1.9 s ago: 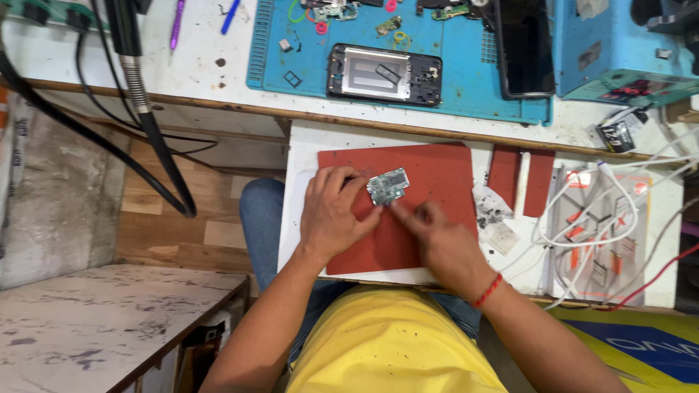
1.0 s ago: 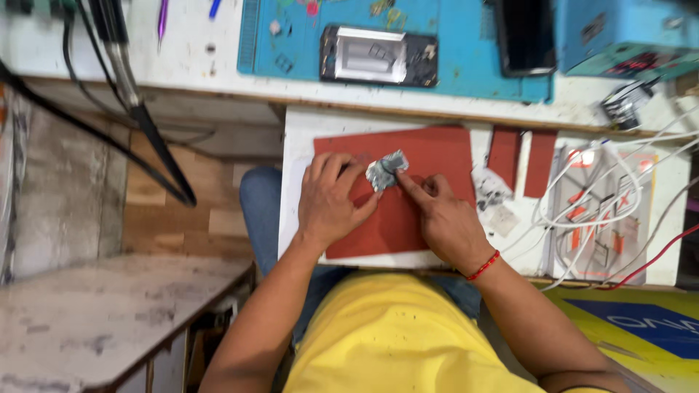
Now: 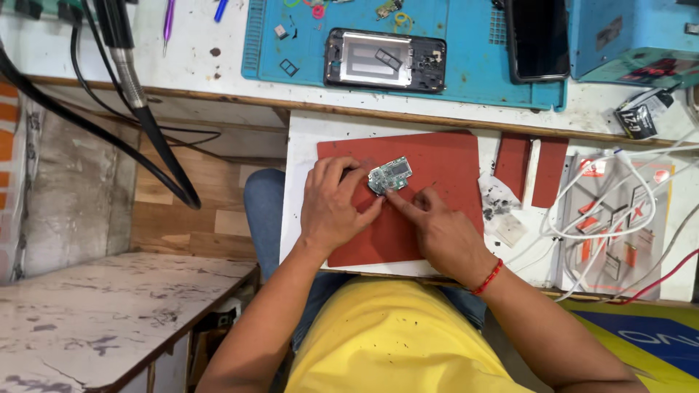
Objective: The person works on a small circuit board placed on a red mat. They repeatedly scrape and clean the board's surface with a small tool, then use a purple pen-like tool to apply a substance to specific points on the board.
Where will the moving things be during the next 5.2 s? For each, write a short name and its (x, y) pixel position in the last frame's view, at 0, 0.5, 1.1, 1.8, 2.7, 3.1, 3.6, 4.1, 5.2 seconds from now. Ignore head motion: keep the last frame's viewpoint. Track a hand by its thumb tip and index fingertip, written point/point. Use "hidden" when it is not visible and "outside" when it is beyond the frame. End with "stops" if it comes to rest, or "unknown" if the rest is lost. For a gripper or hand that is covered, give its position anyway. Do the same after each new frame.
small green circuit board: (389, 176) (385, 176) (383, 173) (416, 155) (390, 187) (390, 183) (390, 185) (387, 188) (385, 181)
small grey cleaning wad: (379, 186) (395, 155) (371, 184) (421, 150) (382, 198) (388, 193) (384, 195) (385, 195) (377, 191)
left hand: (376, 200)/(366, 165) (376, 200)/(366, 167) (373, 200)/(361, 161) (409, 196)/(388, 143) (382, 213)/(368, 183) (381, 210)/(368, 182) (377, 210)/(364, 180) stops
right hand: (427, 217)/(390, 186) (430, 198)/(407, 165) (415, 222)/(382, 188) (445, 197)/(431, 162) (431, 235)/(395, 200) (434, 232)/(402, 197) (427, 229)/(394, 198) (427, 219)/(396, 190) (421, 224)/(388, 195)

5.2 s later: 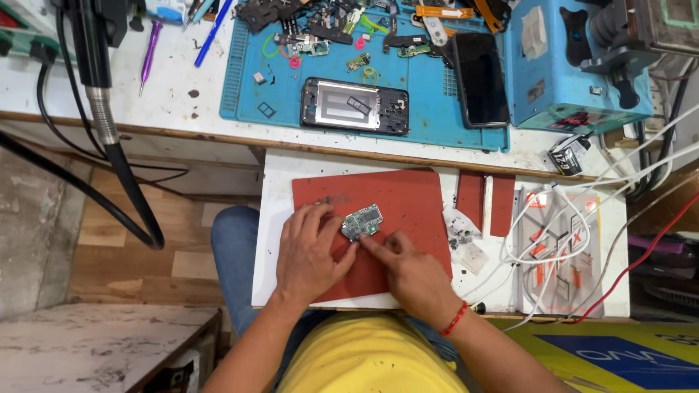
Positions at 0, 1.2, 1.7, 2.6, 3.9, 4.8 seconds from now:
small grey cleaning wad: (354, 231) (366, 212) (365, 218) (367, 211) (355, 228) (351, 230)
right hand: (396, 261)/(365, 235) (402, 245)/(379, 221) (403, 260)/(376, 230) (406, 249)/(380, 218) (397, 258)/(363, 226) (395, 262)/(363, 232)

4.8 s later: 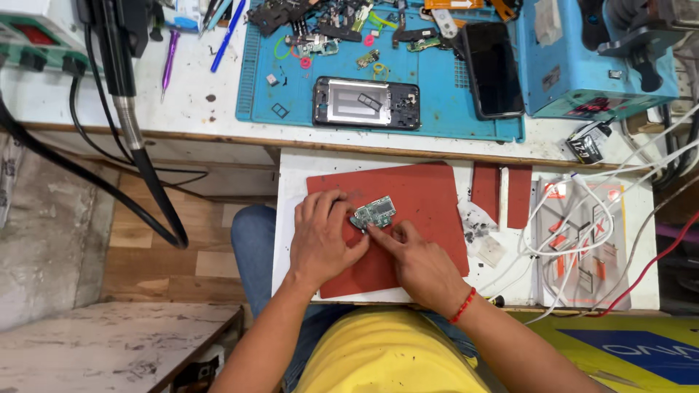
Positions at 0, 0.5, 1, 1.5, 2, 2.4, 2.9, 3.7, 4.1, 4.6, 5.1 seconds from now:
small grey cleaning wad: (358, 222) (372, 218) (381, 206) (384, 198) (368, 215) (382, 191) (375, 204) (367, 218) (382, 197) (376, 212) (373, 212)
right hand: (403, 252)/(370, 223) (415, 251)/(384, 219) (419, 246)/(394, 212) (415, 238)/(393, 206) (412, 248)/(377, 217) (415, 230)/(392, 200) (409, 240)/(386, 210) (409, 248)/(377, 218) (416, 235)/(394, 205) (415, 244)/(389, 215) (415, 242)/(383, 211)

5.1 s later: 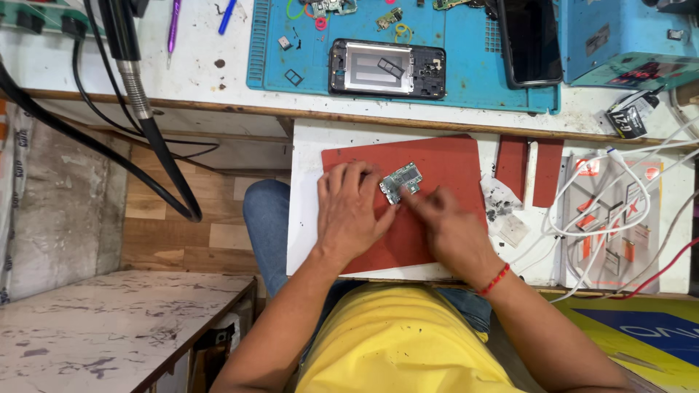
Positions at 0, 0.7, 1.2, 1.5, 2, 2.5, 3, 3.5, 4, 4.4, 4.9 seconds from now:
small grey cleaning wad: (394, 189) (390, 190) (392, 195) (401, 184) (412, 175) (417, 179) (410, 182) (408, 172) (405, 171) (389, 193) (390, 199)
right hand: (437, 222)/(405, 188) (435, 225)/(404, 194) (433, 226)/(404, 195) (443, 219)/(415, 188) (454, 216)/(425, 180) (449, 220)/(424, 181) (448, 223)/(420, 184) (443, 211)/(419, 175) (439, 208)/(415, 179) (432, 228)/(402, 198) (438, 229)/(403, 197)

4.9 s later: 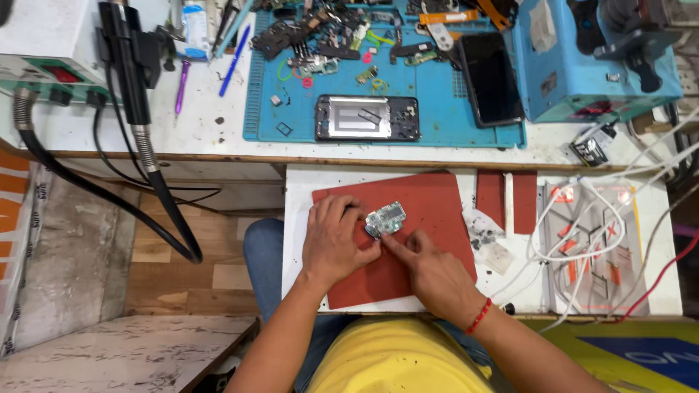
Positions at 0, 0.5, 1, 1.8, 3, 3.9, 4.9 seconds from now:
small grey cleaning wad: (374, 231) (375, 222) (384, 214) (371, 225) (380, 224) (370, 220) (371, 226)
right hand: (420, 258)/(386, 230) (417, 256)/(387, 226) (420, 247)/(393, 216) (416, 258)/(383, 228) (417, 253)/(387, 222) (409, 251)/(376, 221) (414, 252)/(385, 224)

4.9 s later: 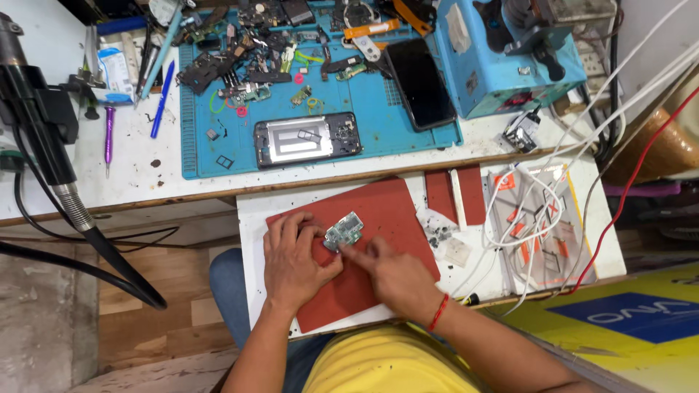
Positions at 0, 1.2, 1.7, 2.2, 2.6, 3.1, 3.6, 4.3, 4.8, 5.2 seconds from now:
small grey cleaning wad: (331, 245) (334, 240) (331, 242) (331, 233) (334, 234) (334, 235) (331, 242) (331, 233) (327, 236) (332, 216)
right hand: (377, 263)/(344, 240) (376, 263)/(343, 239) (376, 263)/(343, 241) (375, 259)/(343, 235) (376, 259)/(344, 235) (371, 256)/(344, 233) (374, 260)/(340, 237) (376, 254)/(342, 233) (378, 258)/(339, 236) (374, 246)/(343, 222)

